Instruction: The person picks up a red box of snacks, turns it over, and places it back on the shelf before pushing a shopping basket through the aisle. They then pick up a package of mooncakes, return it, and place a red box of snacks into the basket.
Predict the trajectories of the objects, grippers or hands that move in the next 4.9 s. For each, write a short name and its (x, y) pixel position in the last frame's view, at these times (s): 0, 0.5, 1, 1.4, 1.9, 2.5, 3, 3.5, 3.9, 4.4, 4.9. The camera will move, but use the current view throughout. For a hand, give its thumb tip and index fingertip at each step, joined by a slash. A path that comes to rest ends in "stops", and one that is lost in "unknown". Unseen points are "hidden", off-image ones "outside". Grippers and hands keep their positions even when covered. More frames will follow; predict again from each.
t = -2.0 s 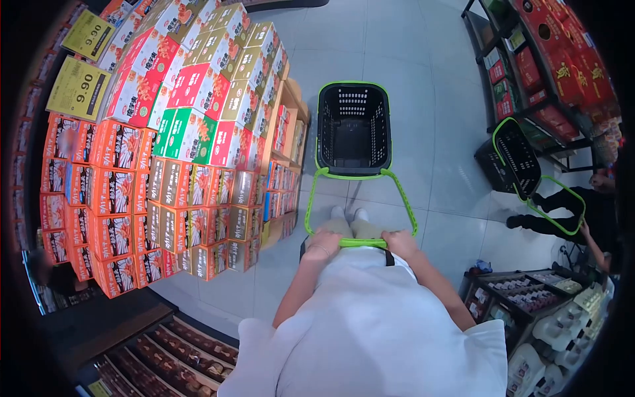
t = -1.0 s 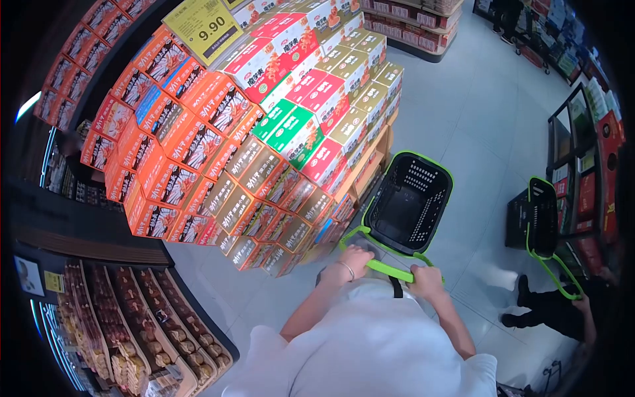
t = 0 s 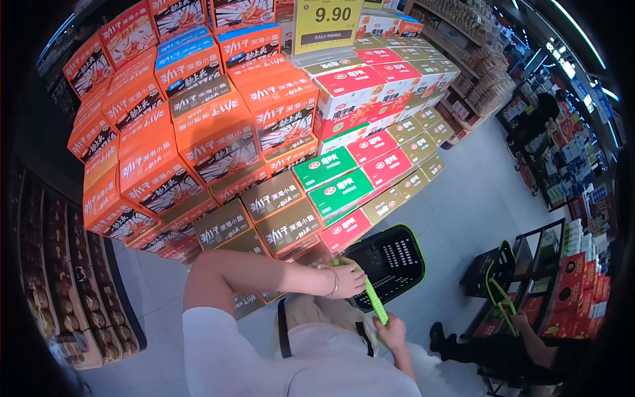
black shopping basket with green handle: (385, 266) (379, 260) (382, 259) (382, 263) (384, 262) (383, 262) (381, 265) (385, 266) (387, 268) (384, 285) (380, 291)
red and white snack box: (345, 231) (345, 231) (345, 231) (352, 227) (355, 228) (354, 228) (355, 230) (364, 241) (382, 237) (392, 247) (390, 251)
left hand: (349, 290)/(363, 282) (344, 284)/(356, 273) (343, 249)/(352, 230) (338, 247)/(345, 228) (341, 244)/(353, 223) (341, 245)/(353, 227) (341, 252)/(357, 229) (341, 260)/(365, 230) (368, 248)/(385, 220) (378, 222)/(380, 209) (378, 221)/(379, 212)
right hand: (375, 319)/(382, 320) (373, 315)/(380, 317) (373, 314)/(379, 315) (384, 309)/(390, 306) (390, 302)/(396, 300) (391, 304)/(396, 299) (389, 303)/(394, 300) (390, 304)/(397, 300) (391, 305)/(397, 301) (389, 306)/(396, 302) (384, 308)/(390, 305)

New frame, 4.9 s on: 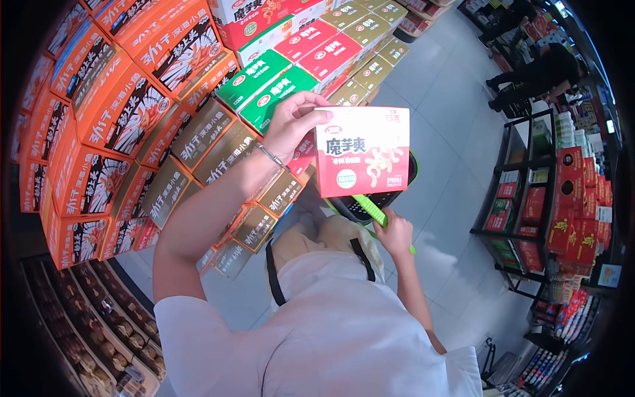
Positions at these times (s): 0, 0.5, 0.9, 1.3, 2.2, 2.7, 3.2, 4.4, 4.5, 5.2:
black shopping basket with green handle: (367, 201) (379, 206) (412, 169) (412, 169) (394, 177) (377, 172) (387, 175) (391, 173) (389, 173) (384, 174)
red and white snack box: (362, 151) (364, 161) (364, 168) (364, 171) (359, 166) (343, 132) (345, 146) (350, 227) (346, 238) (318, 151)
left hand: (327, 115)/(327, 105) (334, 124)/(333, 115) (335, 130)/(336, 119) (337, 134)/(337, 123) (344, 143)/(341, 128) (337, 149)/(344, 130) (341, 169)/(353, 151) (339, 216)/(342, 200) (346, 226)/(346, 206) (322, 174)/(313, 134)
right hand: (378, 221)/(383, 215) (371, 228)/(378, 222) (371, 229)/(378, 222) (370, 229)/(377, 224) (369, 230)/(377, 225) (370, 229)/(377, 224) (371, 230)/(379, 223) (389, 227)/(370, 224) (391, 228)/(371, 224) (379, 228)/(366, 225)

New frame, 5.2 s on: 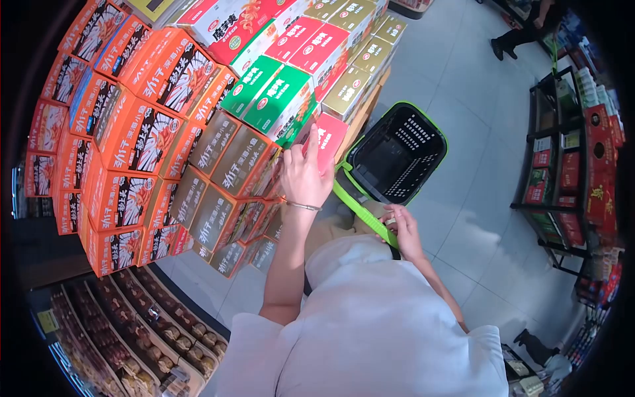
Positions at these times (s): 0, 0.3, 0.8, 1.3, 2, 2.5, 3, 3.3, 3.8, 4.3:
red and white snack box: (326, 141) (326, 135) (324, 130) (322, 130) (325, 126) (324, 127) (316, 134) stops
left hand: (329, 163)/(310, 126) (330, 156)/(310, 123) (329, 148)/(310, 122) (317, 161)/(317, 136) (329, 143)/(335, 120) (327, 142)/(333, 119) (318, 204)/(326, 205) (322, 190)/(328, 187) (319, 188)/(328, 184) (311, 174)/(305, 166)
right hand: (398, 210)/(386, 209) (392, 214)/(385, 214) (390, 216)/(383, 218) (386, 217)/(381, 222) (382, 221)/(378, 224) (380, 221)/(378, 224) (370, 229)/(375, 228) stops

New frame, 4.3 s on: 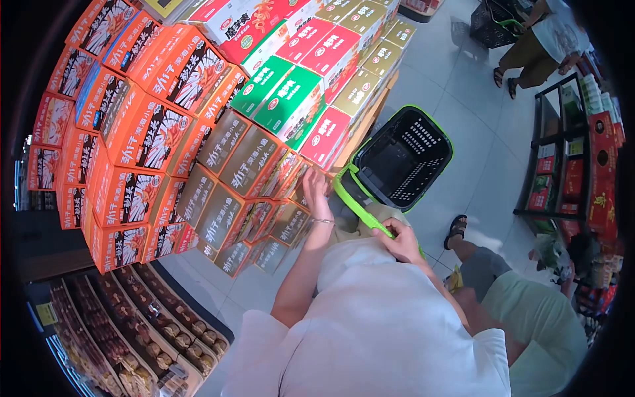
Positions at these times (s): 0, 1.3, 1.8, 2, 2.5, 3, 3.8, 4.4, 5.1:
black shopping basket with green handle: (402, 159) (407, 160) (416, 162) (423, 164) (415, 155) (397, 154) (406, 153) (412, 153) (417, 149)
green and white snack box: (289, 103) (289, 103) (289, 103) (289, 103) (289, 103) (293, 96) (300, 97) (340, 103) (360, 181)
left hand: (319, 176)/(313, 168) (371, 196)/(367, 196) (382, 151)/(385, 132) (361, 111)/(367, 87) (301, 91)/(297, 68) (305, 96)/(295, 72) (306, 109)/(305, 68) (334, 104)/(340, 51) (361, 163)/(372, 140)
right hand: (376, 232)/(383, 230) (378, 231)/(384, 232) (401, 202)/(409, 200) (402, 205)/(411, 205) (394, 209)/(405, 210) (390, 207)/(402, 210) unknown

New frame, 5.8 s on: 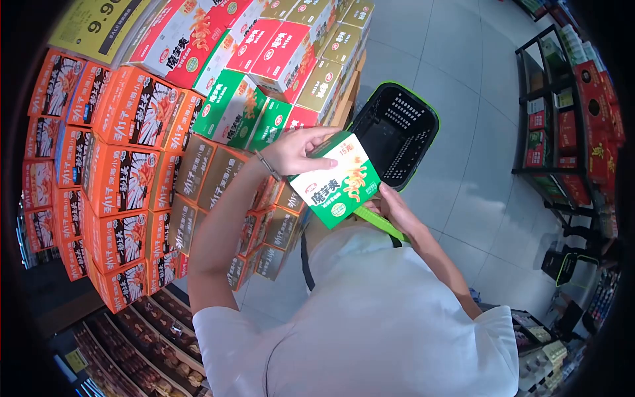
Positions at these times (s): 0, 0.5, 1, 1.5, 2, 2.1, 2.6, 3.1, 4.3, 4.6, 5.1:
black shopping basket with green handle: (393, 134) (385, 137) (384, 138) (385, 139) (384, 140) (384, 140) (382, 142) (382, 142) (403, 141) stops
green and white snack box: (335, 180) (281, 115) (266, 115) (258, 111) (255, 110) (255, 110) (255, 109) (257, 108) (252, 115) stops
left hand: (333, 164)/(341, 132) (283, 118)/(271, 70) (269, 118)/(256, 74) (259, 113)/(245, 73) (262, 115)/(247, 81) (261, 115)/(246, 81) (260, 124)/(244, 83) (261, 123)/(244, 85) (309, 156)/(317, 148) (339, 191)/(354, 175) (349, 220)/(358, 209)
right hand: (376, 188)/(363, 183) (357, 220)/(356, 208) (356, 220)/(357, 209) (356, 220)/(356, 210) (356, 221)/(357, 209) (356, 221)/(357, 210) (354, 222)/(357, 212) (354, 223)/(358, 213) (357, 225)/(360, 213) (356, 226)/(359, 213) (363, 231)/(367, 220)

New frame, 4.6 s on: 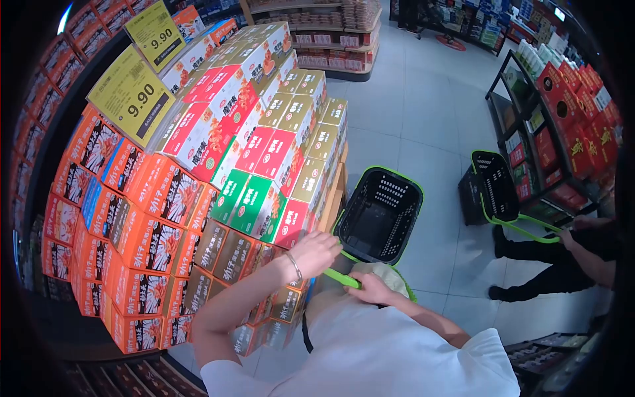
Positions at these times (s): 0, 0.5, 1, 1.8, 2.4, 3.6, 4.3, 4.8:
black shopping basket with green handle: (379, 215) (379, 217) (372, 222) (368, 216) (386, 175) (391, 159) (384, 162) (374, 175)
left hand: (327, 261)/(338, 248) (342, 288)/(350, 279) (347, 288)/(358, 282) (347, 285)/(358, 276) (359, 273)/(365, 256) (347, 289)/(347, 287) (346, 290)/(346, 293) (347, 291)/(347, 293)
right hand: (348, 290)/(350, 281) (354, 294)/(358, 286) (377, 304)/(381, 301) (379, 296)/(381, 290) (386, 272)/(389, 267) (380, 273)/(385, 273) (381, 277)/(385, 275) (381, 287)/(386, 285)

